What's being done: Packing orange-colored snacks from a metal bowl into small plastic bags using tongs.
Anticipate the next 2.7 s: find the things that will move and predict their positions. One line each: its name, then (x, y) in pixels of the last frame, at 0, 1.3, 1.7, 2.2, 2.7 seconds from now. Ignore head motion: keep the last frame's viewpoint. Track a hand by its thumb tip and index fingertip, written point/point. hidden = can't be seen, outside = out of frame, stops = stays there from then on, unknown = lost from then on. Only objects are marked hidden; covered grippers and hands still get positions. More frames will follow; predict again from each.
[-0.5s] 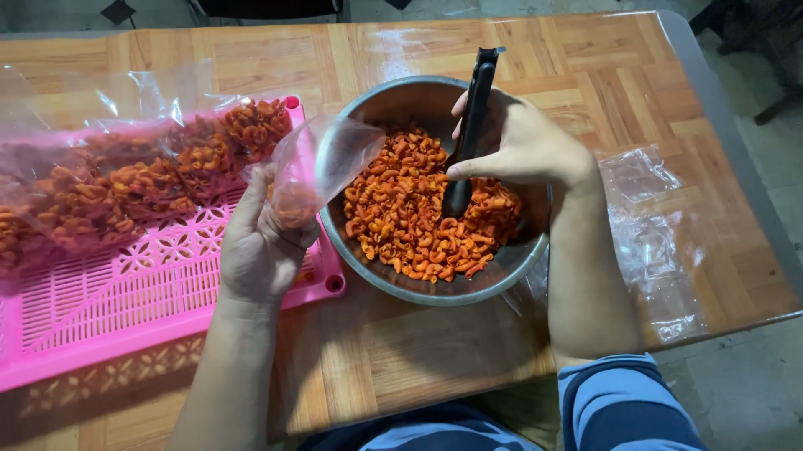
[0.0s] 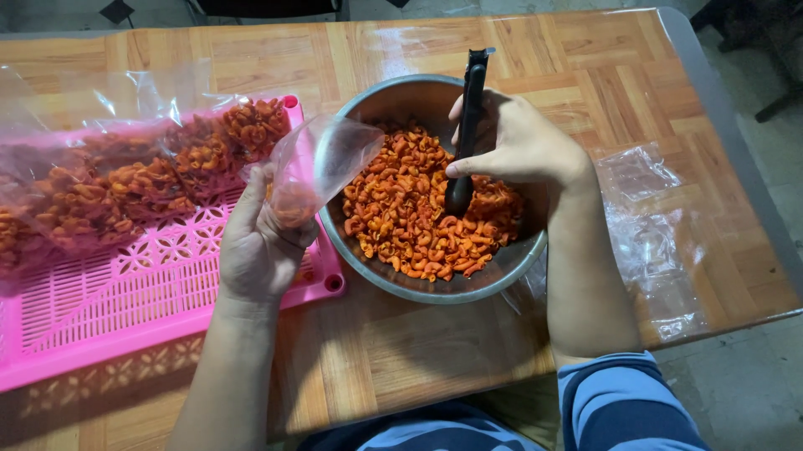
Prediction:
black tongs: (468, 132) (628, 64) (594, 135) (561, 179) (589, 182)
small clear plastic bag with snacks: (316, 165) (333, 170) (332, 174) (349, 188) (346, 183)
small portion of orange snacks: hidden (478, 92) (421, 146) (378, 178) (324, 192)
left hand: (248, 172)/(277, 171) (266, 176)/(281, 171) (271, 178)/(283, 173) (278, 183)/(295, 177) (276, 180)/(290, 174)
right hand: (447, 174)/(450, 122) (545, 81)/(634, 29) (497, 161)/(608, 102) (442, 221)/(531, 146) (483, 209)/(594, 141)

